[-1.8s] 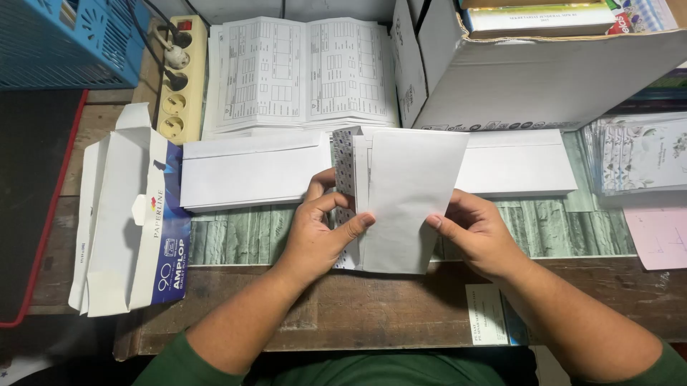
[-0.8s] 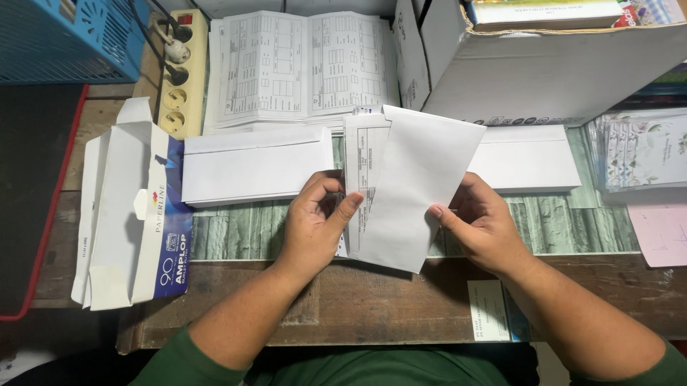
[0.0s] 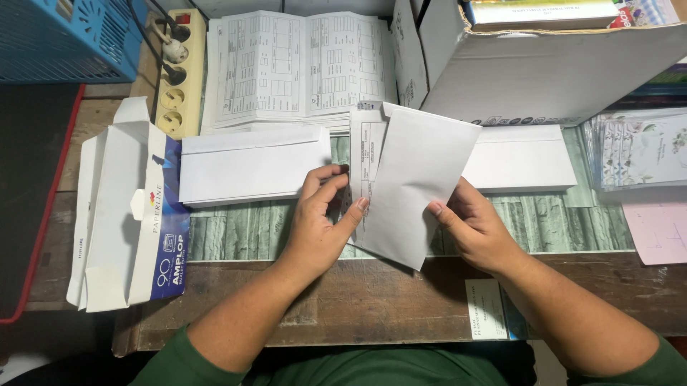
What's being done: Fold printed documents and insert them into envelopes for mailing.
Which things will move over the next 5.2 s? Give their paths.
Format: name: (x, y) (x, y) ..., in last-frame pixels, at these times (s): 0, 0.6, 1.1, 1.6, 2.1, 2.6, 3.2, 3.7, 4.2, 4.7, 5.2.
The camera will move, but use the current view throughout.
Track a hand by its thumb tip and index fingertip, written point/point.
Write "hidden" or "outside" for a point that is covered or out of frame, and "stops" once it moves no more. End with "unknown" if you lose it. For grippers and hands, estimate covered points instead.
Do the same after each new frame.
white envelope: (416, 186) (389, 166) (390, 158) (390, 173) (438, 151) (520, 152) (407, 179) (402, 270) (376, 263) (264, 150) (274, 165)
printed grid form sheet: (366, 180) (339, 167) (338, 165) (346, 170) (338, 176) (401, 254) (397, 272) stops
left hand: (363, 202)/(354, 186) (351, 194)/(350, 189) (354, 197)/(360, 195) (354, 201)/(364, 207) (312, 188)/(327, 187) (386, 268)/(385, 256) (369, 215)/(369, 197) (376, 249)/(391, 233) (314, 205)/(366, 210) (52, 186)/(63, 128) (299, 181)/(262, 129)
right hand: (433, 199)/(420, 181) (412, 222)/(408, 175) (426, 216)/(416, 175) (425, 207)/(410, 171) (467, 181)/(461, 163) (520, 169)/(507, 167) (439, 209)/(437, 197) (517, 173)/(462, 145) (430, 198)/(427, 185) (331, 119)/(326, 120) (323, 124)/(321, 126)

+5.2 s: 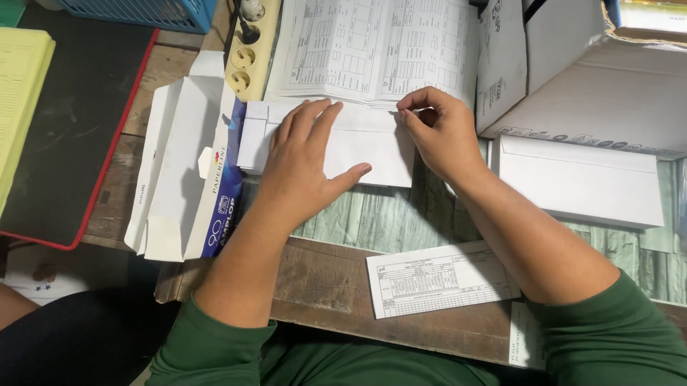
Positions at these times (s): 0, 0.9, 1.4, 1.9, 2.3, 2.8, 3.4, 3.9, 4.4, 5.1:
white envelope: (339, 145) (324, 138) stops
printed grid form sheet: (443, 279) (443, 279) (443, 279) (437, 280) (439, 284) (491, 256) (394, 280) (416, 296) (413, 297) (453, 300)
left hand: (367, 167)/(340, 106) (324, 150)/(288, 104) (325, 150)/(291, 106) (368, 171)/(367, 114) (392, 213)/(431, 183) (398, 278)/(426, 208) (384, 251)/(392, 188) (402, 270)/(443, 201) (407, 247)/(431, 197) (427, 306)/(434, 258)
right hand: (400, 111)/(398, 112) (397, 154)/(405, 133) (402, 154)/(405, 127) (456, 296)/(431, 245) (478, 288)/(476, 291) (583, 243)/(606, 210) (520, 297)/(512, 265) (451, 287)/(477, 232) (456, 278)/(463, 257) (532, 278)/(547, 245)

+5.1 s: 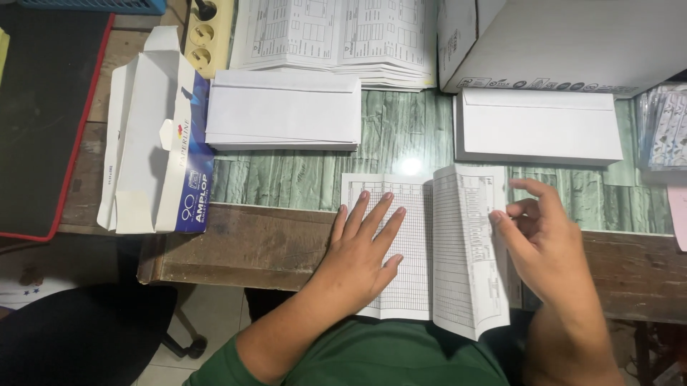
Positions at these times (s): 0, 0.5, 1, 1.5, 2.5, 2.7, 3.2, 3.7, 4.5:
printed grid form sheet: (425, 249) (412, 234) (418, 233) (414, 233) (417, 228) stops
left hand: (400, 257)/(402, 211) (330, 256)/(387, 203) (397, 254)/(408, 225) (392, 253)/(378, 193) (423, 269)/(426, 202) stops
right hand: (496, 217)/(509, 185) (507, 229)/(486, 207) (462, 231)/(489, 198) (456, 230)/(461, 184) (447, 218)/(466, 174) (446, 218)/(467, 173) (444, 223)/(463, 175) (448, 233)/(460, 194) (448, 271)/(461, 224)

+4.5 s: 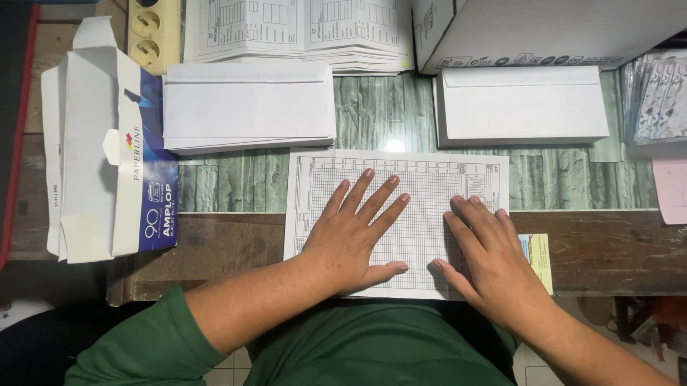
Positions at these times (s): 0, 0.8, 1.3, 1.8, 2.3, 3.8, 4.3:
left hand: (407, 268)/(407, 195) (407, 269)/(407, 196) (406, 270)/(406, 196) (407, 270)/(407, 196) (409, 270)/(409, 196) (361, 230)/(340, 167) (356, 231)/(340, 165)
right hand: (437, 265)/(448, 217) (438, 287)/(449, 241) (443, 307)/(447, 266) (446, 329)/(459, 323) (421, 236)/(427, 176) (422, 237)/(421, 179) (393, 206)/(357, 180)

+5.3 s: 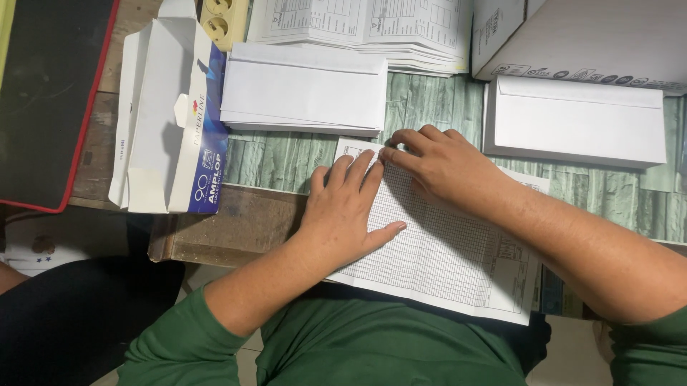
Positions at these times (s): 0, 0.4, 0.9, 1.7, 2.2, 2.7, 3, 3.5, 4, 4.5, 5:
left hand: (401, 225)/(378, 167) (392, 250)/(371, 189) (380, 297)/(362, 233) (358, 317)/(340, 285) (386, 307)/(356, 280) (399, 269)/(409, 210) (397, 271)/(393, 195) (411, 273)/(392, 188) (419, 263)/(412, 178) (397, 239)/(372, 157) (423, 293)/(416, 209)
right hand: (420, 175)/(385, 155) (420, 172)/(387, 157) (421, 171)/(386, 157) (416, 180)/(382, 149) (421, 179)/(386, 156) (421, 271)/(423, 206) (449, 267)/(475, 198) (451, 250)/(487, 187) (435, 247)/(458, 178) (485, 240)/(529, 177) (434, 280)/(459, 214)

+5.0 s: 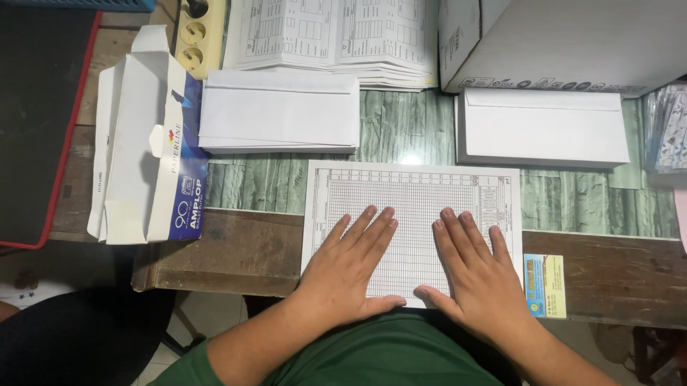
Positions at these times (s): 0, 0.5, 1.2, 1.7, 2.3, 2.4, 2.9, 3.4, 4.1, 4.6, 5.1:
printed grid form sheet: (413, 235) (412, 233) (413, 236) (413, 236) (414, 243) (413, 243) (413, 249) (411, 254) (408, 266) (405, 269) (403, 273)
left hand: (407, 304)/(395, 221) (406, 304)/(382, 214) (372, 267)/(302, 196) (418, 279)/(398, 209) (417, 292)/(397, 217) (417, 297)/(397, 217) (415, 306)/(396, 225) (414, 313)/(394, 232) (407, 315)/(390, 245) (373, 308)/(387, 248) (366, 307)/(383, 227)
right hand: (418, 290)/(438, 223) (432, 285)/(459, 217) (455, 276)/(495, 222) (416, 264)/(440, 205) (414, 273)/(441, 213) (415, 275)/(442, 214) (413, 284)/(440, 224) (409, 292)/(438, 232) (405, 308)/(434, 246) (444, 315)/(433, 255) (443, 309)/(436, 237)

